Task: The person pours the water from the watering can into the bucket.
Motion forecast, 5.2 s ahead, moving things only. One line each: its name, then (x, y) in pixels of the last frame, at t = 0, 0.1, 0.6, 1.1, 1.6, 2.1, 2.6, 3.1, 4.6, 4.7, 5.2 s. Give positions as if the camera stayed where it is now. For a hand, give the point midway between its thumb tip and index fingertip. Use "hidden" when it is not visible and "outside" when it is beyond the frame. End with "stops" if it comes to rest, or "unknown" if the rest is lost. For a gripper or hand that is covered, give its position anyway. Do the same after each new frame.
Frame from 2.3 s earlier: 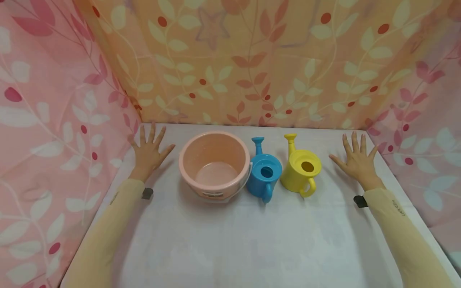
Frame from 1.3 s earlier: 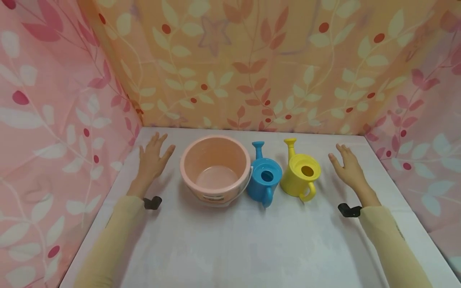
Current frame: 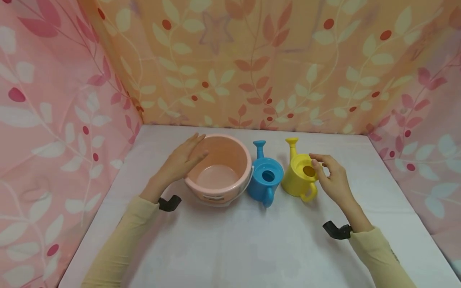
blue watering can: (265, 178) (265, 178) (265, 178) (265, 178) (265, 178) (266, 179) (267, 179) (269, 179) (278, 172) (279, 171) (281, 170)
right hand: (312, 159) (309, 162) (292, 173) (280, 187) (268, 197) (266, 198) (270, 195) (278, 194) (294, 185) (296, 184) (301, 181)

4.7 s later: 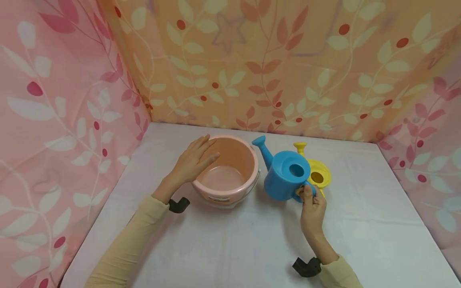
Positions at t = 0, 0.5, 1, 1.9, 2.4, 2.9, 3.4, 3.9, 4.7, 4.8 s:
right hand: (304, 189) (310, 187) (310, 187) (311, 182) (310, 177) stops

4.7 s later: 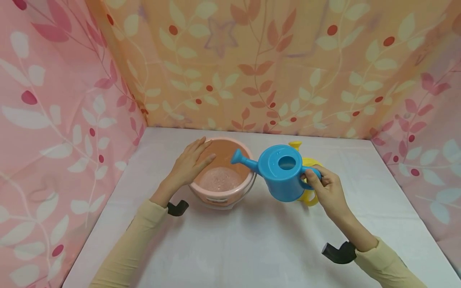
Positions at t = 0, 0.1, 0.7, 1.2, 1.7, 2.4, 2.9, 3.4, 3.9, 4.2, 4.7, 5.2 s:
right hand: (304, 174) (304, 174) (304, 173) (303, 173) (303, 172) (301, 172) (302, 171) (301, 170) (302, 169) (303, 169) (302, 166) (301, 163)

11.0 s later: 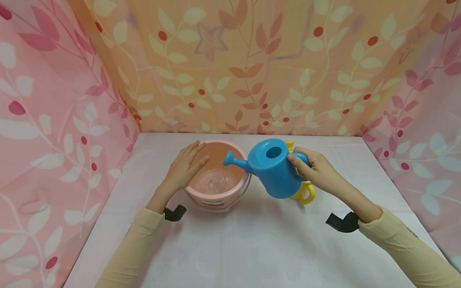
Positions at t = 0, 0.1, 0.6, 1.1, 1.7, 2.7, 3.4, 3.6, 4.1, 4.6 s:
right hand: (292, 164) (291, 163) (291, 163) (291, 162) (288, 153) (286, 151) (282, 148) (279, 148) stops

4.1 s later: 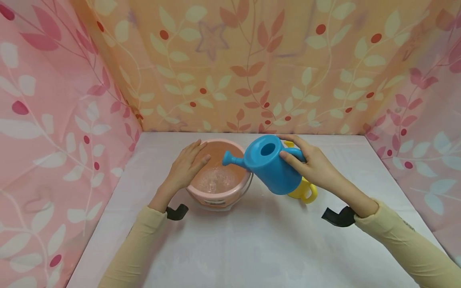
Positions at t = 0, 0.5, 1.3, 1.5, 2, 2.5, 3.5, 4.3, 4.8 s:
left hand: (207, 150) (207, 149) (211, 141) stops

